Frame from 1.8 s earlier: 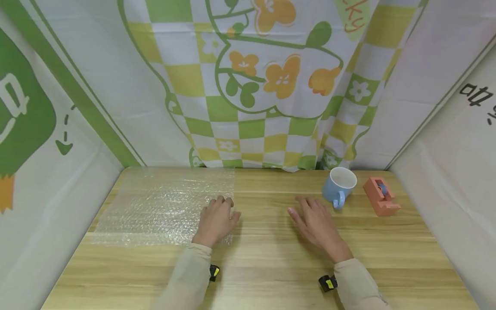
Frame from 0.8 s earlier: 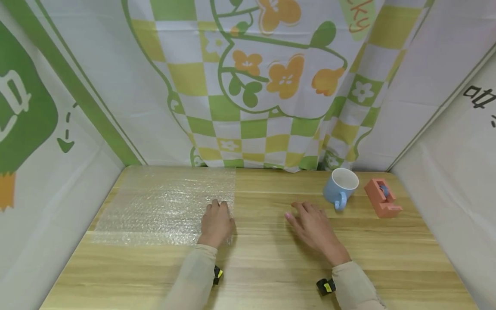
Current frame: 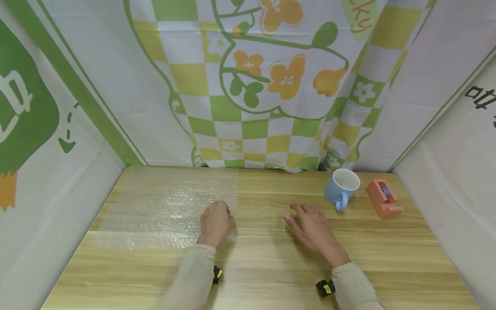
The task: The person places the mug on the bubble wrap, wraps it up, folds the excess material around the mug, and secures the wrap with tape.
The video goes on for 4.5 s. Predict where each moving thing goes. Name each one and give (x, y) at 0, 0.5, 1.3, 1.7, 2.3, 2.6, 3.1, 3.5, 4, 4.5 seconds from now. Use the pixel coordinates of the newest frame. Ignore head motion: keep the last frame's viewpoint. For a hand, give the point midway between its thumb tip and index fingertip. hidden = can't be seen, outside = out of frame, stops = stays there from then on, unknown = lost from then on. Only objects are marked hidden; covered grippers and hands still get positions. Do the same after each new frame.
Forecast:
clear bubble wrap sheet: (171, 206) (191, 209) (212, 212) (212, 211) (212, 211) (211, 209) (221, 204) (238, 210) (255, 211) (270, 212)
left hand: (222, 219) (242, 222) (262, 227) (252, 221) (240, 218) (233, 218) (221, 218) (218, 217) (217, 215) (224, 218)
right hand: (280, 210) (281, 210) (280, 213) (275, 217) (265, 225) (263, 227) (267, 229) (285, 225) (303, 223) (316, 224)

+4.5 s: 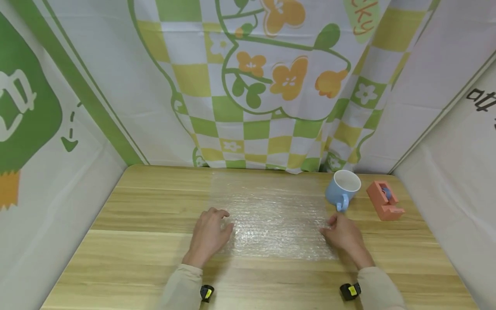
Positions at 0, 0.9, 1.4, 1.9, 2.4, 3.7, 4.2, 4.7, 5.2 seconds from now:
light blue mug: (343, 189) (343, 189) (343, 188) (343, 188) (343, 188) (315, 184) (296, 190) (283, 194) (275, 196)
left hand: (225, 218) (231, 233) stops
right hand: (317, 225) (334, 206) (333, 197) (331, 198) (335, 197) (309, 199) (292, 203) (277, 209) (269, 212)

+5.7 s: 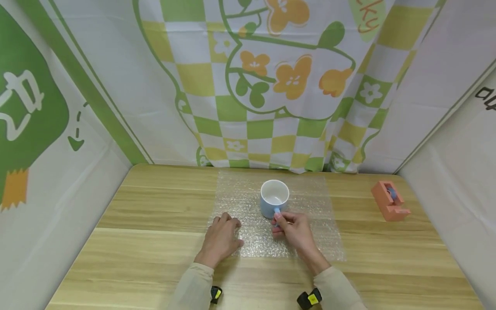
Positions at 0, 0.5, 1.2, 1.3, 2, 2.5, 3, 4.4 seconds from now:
right hand: (267, 215) (266, 215) (266, 218) (270, 220) (311, 243) (317, 236) (324, 236) (309, 210)

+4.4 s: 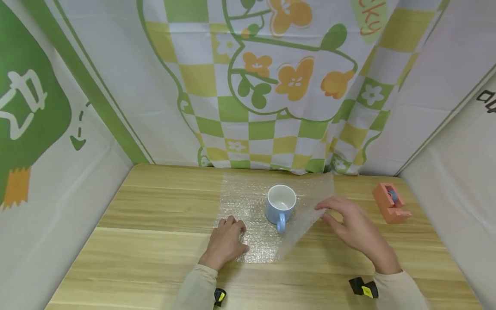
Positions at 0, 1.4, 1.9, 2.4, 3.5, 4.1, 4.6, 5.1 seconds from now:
left hand: (240, 239) (240, 238) (240, 238) (240, 238) (240, 238) (231, 210) (223, 194) (224, 187)
right hand: (310, 211) (262, 187) (261, 187) (262, 185) (259, 196) stops

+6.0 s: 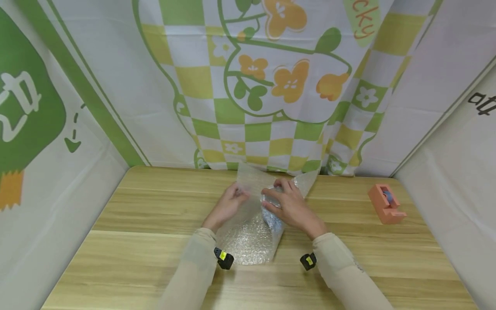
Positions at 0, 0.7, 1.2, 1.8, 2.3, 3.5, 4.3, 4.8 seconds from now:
clear bubble wrap sheet: (256, 219) (257, 220) (258, 220) (262, 223) (272, 223) (281, 204) (286, 196) (288, 196)
light blue mug: (271, 213) (271, 213) (271, 213) (271, 213) (271, 213) (280, 205) (285, 199) (287, 198)
left hand: (243, 191) (248, 197) (248, 199) (263, 192) (268, 200) (270, 198) (275, 196) (276, 199)
right hand: (256, 198) (256, 197) (258, 191) (263, 193) (279, 184) (286, 209) (286, 210) (289, 213)

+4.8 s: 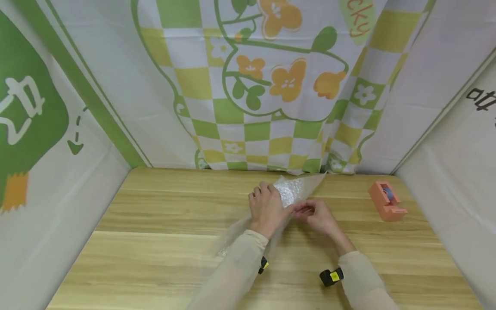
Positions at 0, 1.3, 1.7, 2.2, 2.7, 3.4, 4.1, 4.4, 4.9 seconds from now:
clear bubble wrap sheet: (288, 195) (289, 207) stops
right hand: (289, 211) (293, 218) (294, 218) (297, 216) (299, 198) (294, 205) (293, 208) (294, 216) (293, 212)

